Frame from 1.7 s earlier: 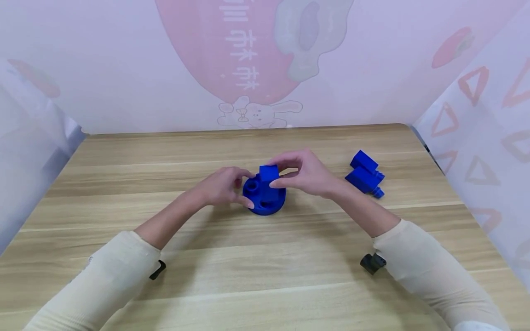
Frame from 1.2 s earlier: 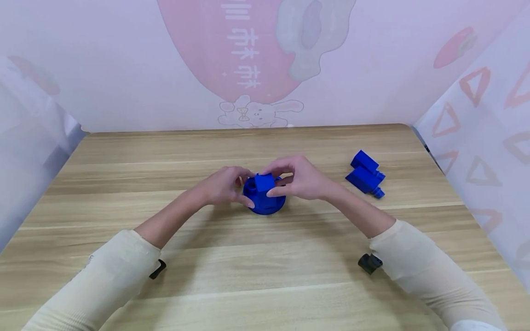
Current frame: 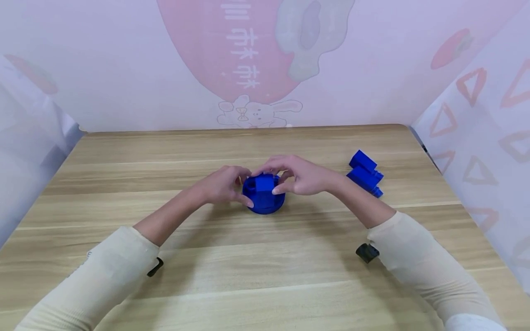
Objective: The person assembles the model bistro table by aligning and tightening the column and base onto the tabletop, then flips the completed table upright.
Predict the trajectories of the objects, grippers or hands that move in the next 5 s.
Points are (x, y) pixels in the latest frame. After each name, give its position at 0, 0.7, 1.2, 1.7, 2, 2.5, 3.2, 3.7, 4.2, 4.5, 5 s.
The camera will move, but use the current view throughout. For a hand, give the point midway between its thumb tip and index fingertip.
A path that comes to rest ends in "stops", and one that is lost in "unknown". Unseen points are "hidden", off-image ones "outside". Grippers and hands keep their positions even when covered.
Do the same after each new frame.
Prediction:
right hand: (254, 183) (260, 186) (259, 192) (262, 192) (261, 196) (255, 202) (253, 195) (248, 192) (247, 188) (257, 185) (255, 184)

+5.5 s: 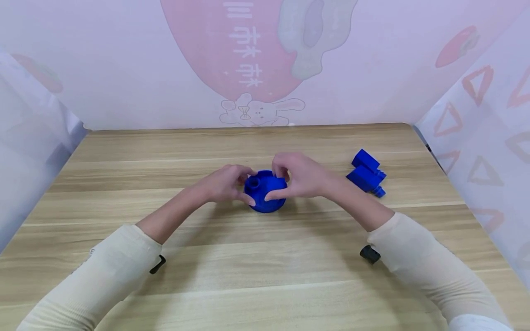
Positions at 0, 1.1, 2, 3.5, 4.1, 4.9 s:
left hand: (246, 188) (245, 188) (246, 188) (246, 189) (245, 188) (261, 199)
right hand: (265, 189) (261, 198) (255, 196) (261, 197) (263, 197) (308, 170)

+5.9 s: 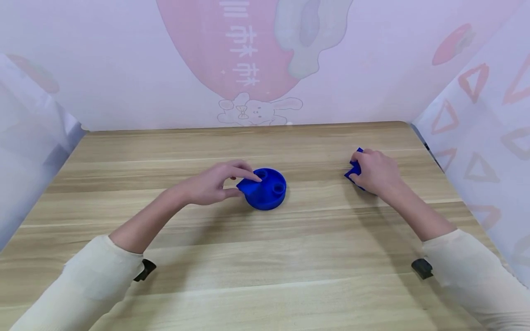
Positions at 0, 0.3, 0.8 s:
blue block leg with threaded tip: (360, 178) (358, 178) (342, 171)
right hand: (341, 169) (340, 169) (328, 163)

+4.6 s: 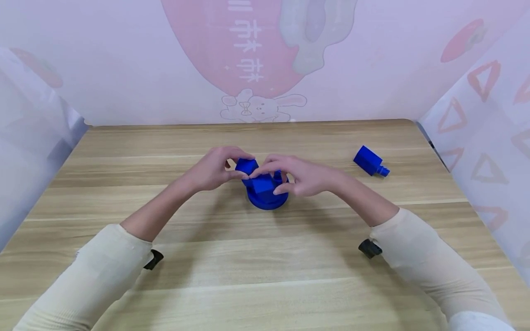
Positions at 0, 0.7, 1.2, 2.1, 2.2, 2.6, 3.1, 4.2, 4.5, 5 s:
blue block leg with threaded tip: (265, 188) (272, 184) (273, 184) (278, 189) (278, 189) (274, 192) (273, 194) (268, 186) (266, 185) (271, 184)
right hand: (254, 185) (265, 183) (262, 175) (265, 185) (267, 185) (267, 191) (260, 197) (259, 182) (252, 181) (263, 180)

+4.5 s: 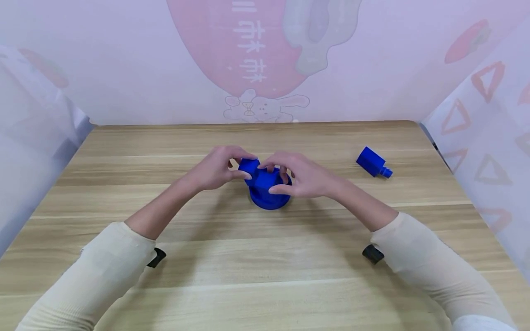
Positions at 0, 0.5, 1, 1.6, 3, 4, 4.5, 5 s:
blue block leg with threaded tip: (268, 185) (274, 184) (276, 185) (280, 187) (277, 192) stops
right hand: (255, 181) (266, 180) (265, 180) (273, 184) (267, 192) (268, 193) (268, 193) (275, 190)

